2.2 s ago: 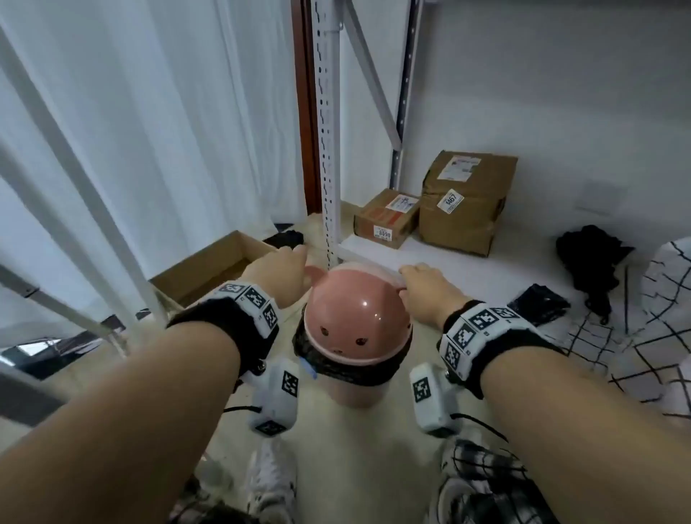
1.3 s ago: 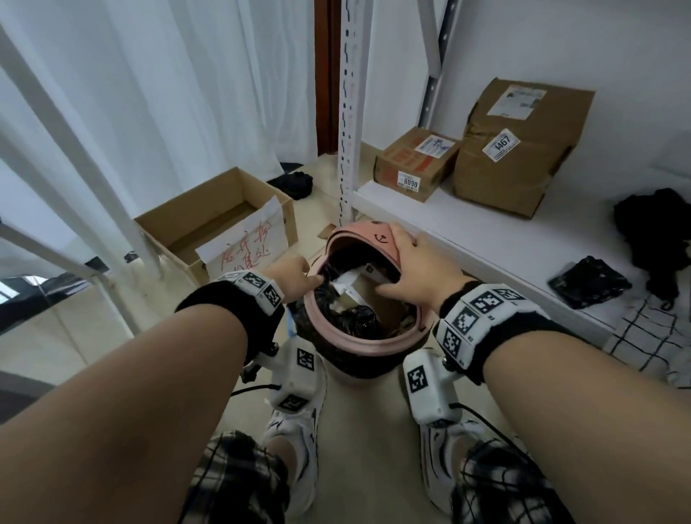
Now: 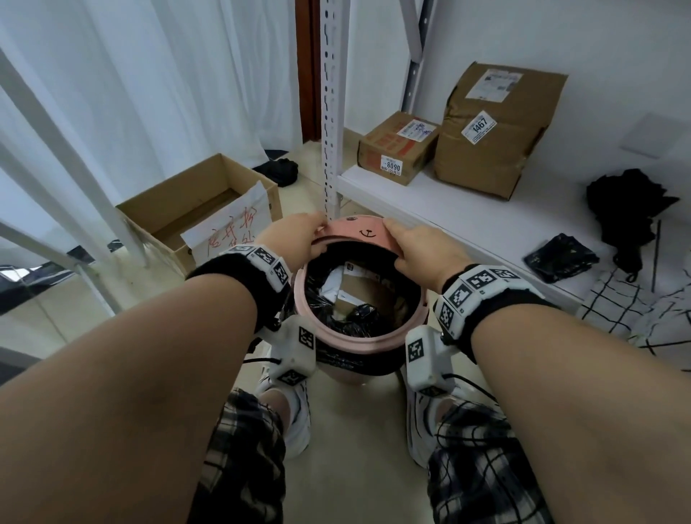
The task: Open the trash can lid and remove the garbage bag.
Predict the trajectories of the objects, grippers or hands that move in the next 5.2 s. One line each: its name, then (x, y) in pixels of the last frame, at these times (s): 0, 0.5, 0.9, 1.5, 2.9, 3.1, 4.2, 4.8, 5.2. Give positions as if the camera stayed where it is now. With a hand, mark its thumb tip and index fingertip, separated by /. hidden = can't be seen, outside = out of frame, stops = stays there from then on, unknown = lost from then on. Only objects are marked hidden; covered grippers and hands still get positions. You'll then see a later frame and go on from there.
pink trash can lid with animal face: (360, 270) (358, 271) (364, 265) (353, 276) (229, 240) (216, 259) (257, 318) (262, 327) (262, 327)
black garbage bag with blue drawstring: (360, 319) (360, 319) (360, 319) (360, 319) (360, 319) (360, 319) (376, 280) (364, 289) (375, 289)
left hand: (326, 246)/(324, 223) (310, 293)/(298, 313) (311, 290)/(299, 304) (305, 301)/(295, 318) (218, 213)/(228, 170) (198, 230)/(194, 200) (251, 303)/(254, 283) (307, 258)/(299, 244) (334, 297)/(320, 305)
right hand: (399, 254)/(385, 212) (410, 285)/(424, 254) (419, 299)/(423, 303) (415, 271)/(411, 237) (283, 207)/(263, 176) (277, 261)/(295, 221) (312, 280)/(313, 250) (346, 263)/(344, 242) (355, 332)/(361, 316)

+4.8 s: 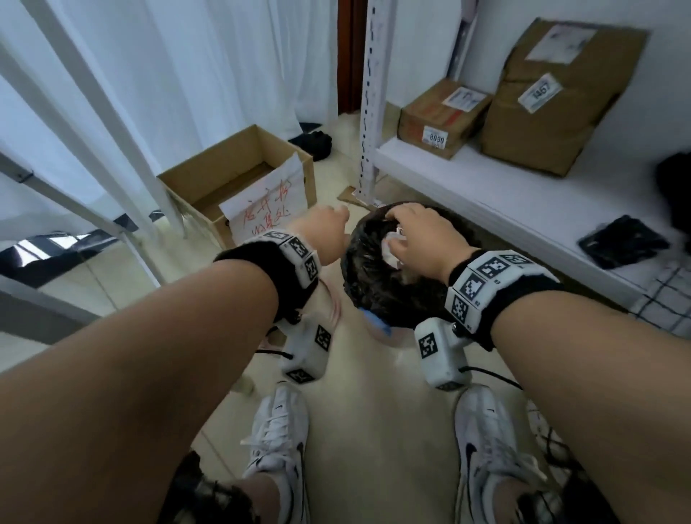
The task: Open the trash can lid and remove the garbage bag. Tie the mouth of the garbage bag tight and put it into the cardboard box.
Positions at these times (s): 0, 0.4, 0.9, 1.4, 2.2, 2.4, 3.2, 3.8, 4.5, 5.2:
black garbage bag with blue drawstring: (408, 265) (420, 264) (414, 262) (408, 258) (407, 262) (416, 272) (408, 256) (402, 233) (412, 212) (409, 214)
pink trash can: (394, 330) (394, 330) (394, 330) (394, 330) (403, 330) (413, 339) (405, 328) (396, 311) (399, 296) (399, 296)
left hand: (349, 230)/(340, 216) (376, 272)/(360, 279) (361, 274)/(359, 289) (343, 244)/(344, 253) (374, 282)/(375, 281) (355, 241)/(351, 247) (353, 237)/(350, 242) (353, 234)/(344, 240) (367, 217)/(366, 219) (395, 226)/(382, 227)
right hand: (391, 237)/(388, 215) (397, 309)/(403, 293) (380, 296)/(384, 298) (407, 309)/(414, 306) (448, 285)/(437, 270) (450, 244)/(440, 233) (479, 250)/(483, 228) (466, 255)/(472, 258) (392, 266)/(396, 265) (460, 228)/(451, 227)

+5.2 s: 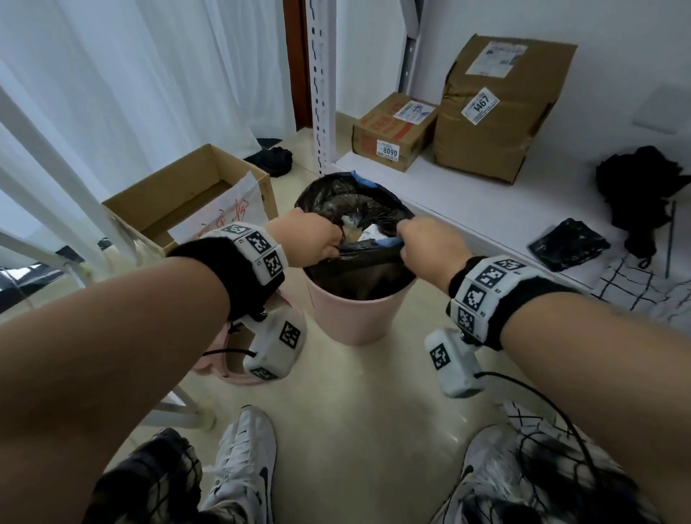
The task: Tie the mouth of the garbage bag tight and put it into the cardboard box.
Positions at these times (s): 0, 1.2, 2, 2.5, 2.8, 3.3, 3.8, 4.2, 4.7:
black garbage bag with blue drawstring: (356, 232) (364, 229) (373, 239) (365, 242) (370, 251) (357, 250) (370, 250) (371, 247) (374, 253)
pink trash can: (356, 313) (356, 313) (371, 313) (366, 319) (363, 329) (364, 326) (364, 326) (364, 326) (372, 326)
left hand: (342, 246)/(330, 248) (391, 269)/(375, 271) (354, 171)/(354, 163) (338, 179)/(328, 177) (336, 198)/(313, 177) (319, 173)/(313, 187) (340, 209)/(326, 205) (323, 186)/(322, 194) (336, 236)/(320, 237)
right hand: (407, 243)/(400, 243) (416, 221)/(446, 193) (394, 204)/(404, 182) (446, 203)/(447, 206) (416, 250)/(446, 222) (430, 208)/(436, 205) (442, 245)/(441, 253) (465, 182)/(477, 202) (430, 145)/(425, 150)

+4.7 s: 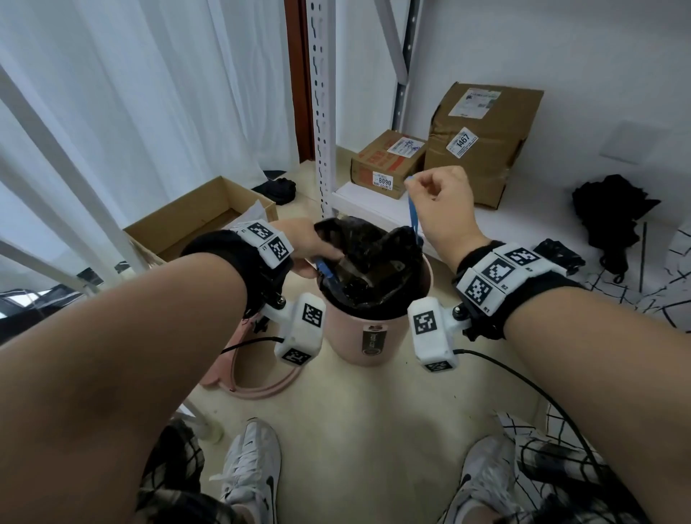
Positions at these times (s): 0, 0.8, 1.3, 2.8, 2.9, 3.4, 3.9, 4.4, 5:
black garbage bag with blue drawstring: (370, 268) (367, 281) (369, 279) (376, 279) (376, 277) (369, 270) (374, 269) (389, 274) (408, 304)
pink trash can: (369, 333) (367, 336) (367, 336) (367, 336) (367, 336) (367, 336) (388, 332) (405, 335) (434, 359)
left hand: (337, 254)/(323, 255) (359, 175)/(353, 166) (376, 217)/(343, 241) (389, 189)/(388, 202) (378, 184)/(378, 198) (356, 247)/(342, 260) (370, 224)/(360, 240) (417, 227)/(418, 214) (388, 246)/(384, 265)
right hand: (414, 177)/(411, 181) (349, 236)/(352, 241) (364, 233)/(369, 232) (371, 241)/(382, 255) (374, 252)/(393, 266) (408, 215)/(392, 230) (415, 170)/(407, 186) (428, 174)/(420, 190) (421, 279)/(421, 285)

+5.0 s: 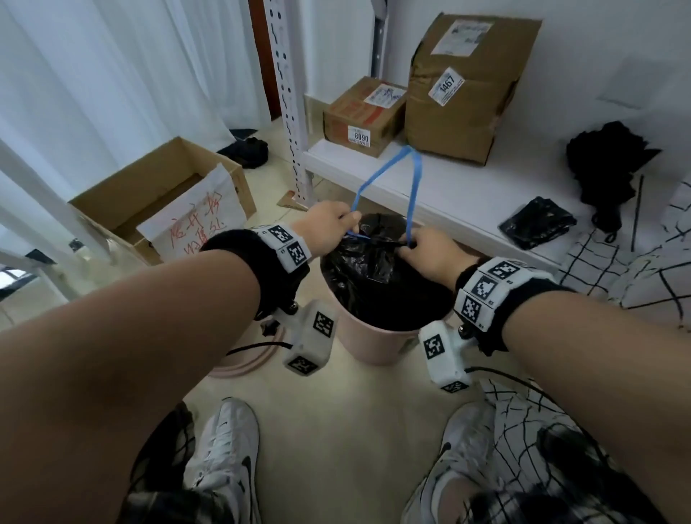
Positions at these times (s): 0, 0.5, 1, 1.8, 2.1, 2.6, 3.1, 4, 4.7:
black garbage bag with blue drawstring: (383, 276) (390, 275) (406, 273) (410, 282) (412, 274) (405, 275) (389, 271) (396, 272) (378, 275)
left hand: (359, 211)/(354, 233) (400, 217)/(392, 223) (428, 206)/(425, 195) (431, 233)/(431, 231) (450, 226)/(441, 232) (436, 223)/(428, 233) (407, 227)/(395, 203) (432, 150)/(420, 168) (365, 189)/(348, 196)
right hand: (398, 247)/(399, 253) (410, 216)/(406, 207) (439, 188)/(438, 197) (453, 170)/(455, 185) (444, 147)/(449, 148) (430, 205)/(440, 211) (426, 196)/(430, 203) (389, 187)/(386, 212) (412, 197)/(405, 217)

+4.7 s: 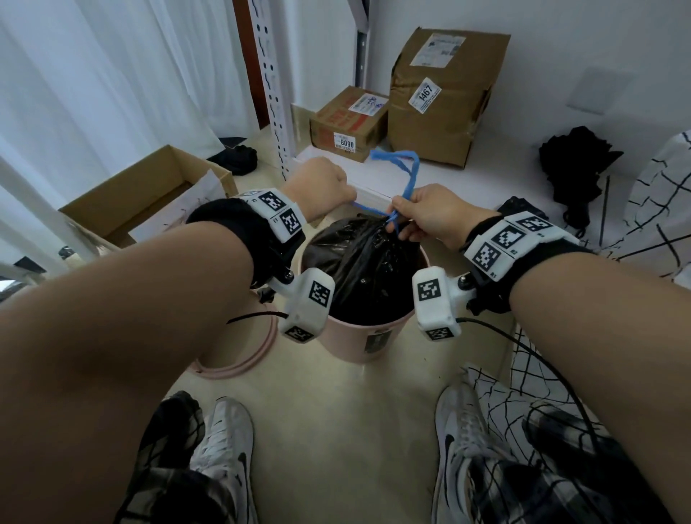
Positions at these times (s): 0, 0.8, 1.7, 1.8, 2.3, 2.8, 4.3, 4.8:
black garbage bag with blue drawstring: (364, 270) (381, 279) (372, 268) (376, 268) (373, 266) (361, 264) (358, 274) (360, 272)
left hand: (350, 191)/(334, 196) (396, 225)/(395, 228) (374, 172)/(381, 204) (377, 180)/(380, 195) (373, 162)/(366, 170) (358, 169)/(342, 193) (316, 183)/(321, 195) (337, 196)/(342, 209)
right hand: (394, 197)/(387, 215) (390, 206)/(389, 213) (389, 193)/(391, 193) (382, 190)/(391, 191) (376, 192)/(388, 194) (411, 209)/(391, 205) (393, 234)/(400, 236) (376, 185)/(382, 215)

